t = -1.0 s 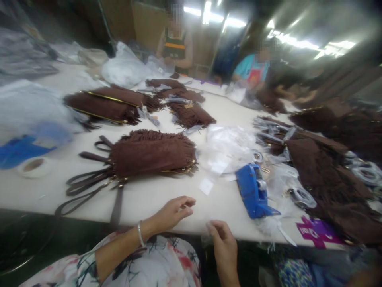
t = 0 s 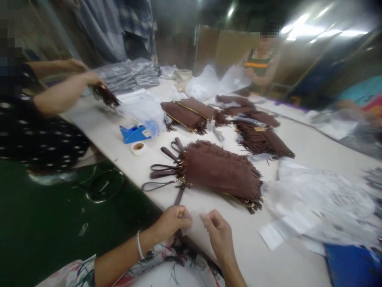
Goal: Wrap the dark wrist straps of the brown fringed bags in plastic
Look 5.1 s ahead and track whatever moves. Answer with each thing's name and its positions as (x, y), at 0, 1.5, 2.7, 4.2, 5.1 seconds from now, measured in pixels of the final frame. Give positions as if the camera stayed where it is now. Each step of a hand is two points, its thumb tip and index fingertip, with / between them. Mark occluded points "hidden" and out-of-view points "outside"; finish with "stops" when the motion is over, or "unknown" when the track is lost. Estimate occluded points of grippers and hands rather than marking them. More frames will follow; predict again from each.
small clear plastic sleeve: (196, 224) (179, 215) (163, 197) (172, 199) (176, 197)
left hand: (194, 223)/(189, 224) (182, 217)/(182, 213) (161, 200)/(158, 204) (170, 200)/(172, 200) (178, 195)/(177, 202)
right hand: (204, 214)/(208, 227) (186, 215)/(184, 221) (182, 184)/(182, 189) (183, 186)/(186, 190) (190, 186)/(188, 190)

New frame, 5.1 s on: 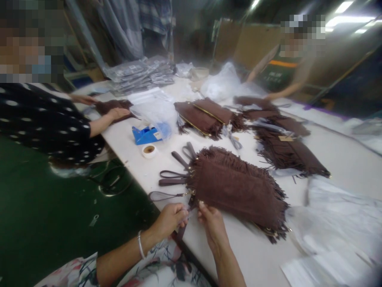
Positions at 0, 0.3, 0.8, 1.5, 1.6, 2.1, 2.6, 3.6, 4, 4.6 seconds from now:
small clear plastic sleeve: (186, 214) (191, 210) (197, 209) (199, 211) (200, 211) (200, 208) (201, 210) (200, 210) (199, 210) (198, 215)
left hand: (189, 212)/(187, 220) (193, 204)/(193, 216) (200, 204)/(203, 204) (203, 201)/(203, 209) (203, 202)/(204, 208) (204, 201)/(204, 206) (207, 202)/(205, 206) (201, 202)/(200, 207) stops
right hand: (202, 203)/(200, 207) (202, 203)/(199, 205) (206, 204)/(200, 205) (207, 208)/(203, 210) (207, 208)/(204, 210) (206, 205)/(207, 206) (211, 205)/(209, 209) (206, 207)/(204, 210) (204, 208)/(203, 208) (204, 214)/(201, 206)

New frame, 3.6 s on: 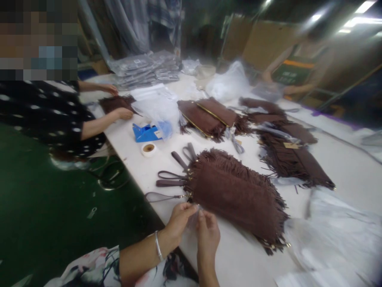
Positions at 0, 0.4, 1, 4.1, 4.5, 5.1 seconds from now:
small clear plastic sleeve: (195, 215) (195, 215) (194, 220) (189, 221) (190, 219) (193, 213)
left hand: (197, 207)/(196, 212) (197, 207)/(196, 210) (198, 208)/(194, 211) (200, 211)/(195, 212) (196, 211)/(193, 212) (194, 214)/(194, 211)
right hand: (202, 213)/(200, 215) (200, 214)/(199, 213) (200, 220)/(197, 212) unknown

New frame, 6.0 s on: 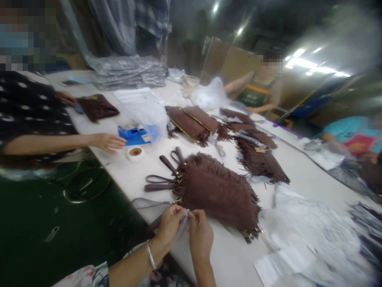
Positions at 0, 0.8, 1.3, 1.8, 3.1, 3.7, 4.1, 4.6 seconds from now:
small clear plastic sleeve: (183, 222) (182, 224) (185, 227) (190, 228) (183, 224) (181, 219) (180, 219) (183, 219)
left hand: (188, 210)/(185, 213) (189, 213)/(186, 214) (189, 215)/(184, 213) (191, 216)/(187, 219) (172, 210)/(174, 209) (177, 231)/(177, 232) (175, 228)/(177, 219) (191, 239)/(190, 231)
right hand: (192, 213)/(191, 216) (188, 220)/(186, 216) (190, 222)/(187, 216) (190, 225)/(188, 218) (186, 230)/(187, 223) (186, 248)/(183, 248) (251, 259)/(250, 269) outside/(268, 284)

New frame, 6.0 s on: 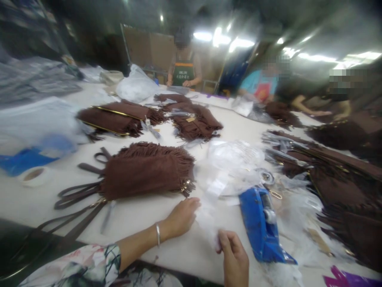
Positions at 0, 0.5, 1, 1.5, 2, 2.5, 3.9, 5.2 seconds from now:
long clear plastic sleeve: (209, 226) (160, 235) (84, 253) (58, 264) (67, 248) (40, 258) (39, 253) (40, 258)
dark brown wrist strap: (82, 225) (82, 225) (82, 225) (82, 225) (78, 229) (74, 234) (67, 232) (53, 239)
left hand: (195, 215)/(202, 206) (137, 251)/(135, 244) (36, 269)/outside (5, 277)/outside (15, 256)/(23, 264) outside outside/(2, 265) outside/(23, 249)
right hand: (222, 232)/(219, 240) (164, 216)/(167, 225) (77, 230)/(87, 242) (48, 235)/(56, 245) (50, 223)/(61, 229) (78, 213)/(65, 212) (76, 216)/(61, 220) (62, 224)/(63, 228)

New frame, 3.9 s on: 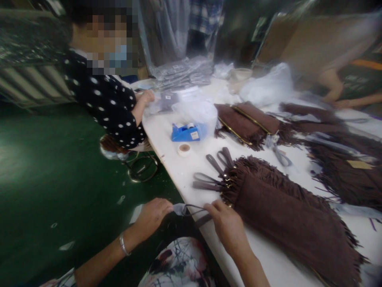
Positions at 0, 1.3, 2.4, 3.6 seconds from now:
long clear plastic sleeve: (175, 210) (177, 215) (179, 217) (184, 221)
dark brown wrist strap: (202, 218) (195, 217) (193, 217) (195, 220)
left hand: (171, 210)/(173, 212) (176, 212)/(183, 210) (183, 219)/(183, 220) (187, 216)/(191, 221)
right hand: (217, 216)/(205, 208) (211, 217)/(208, 219) (203, 218)/(200, 217) (208, 220)/(205, 223)

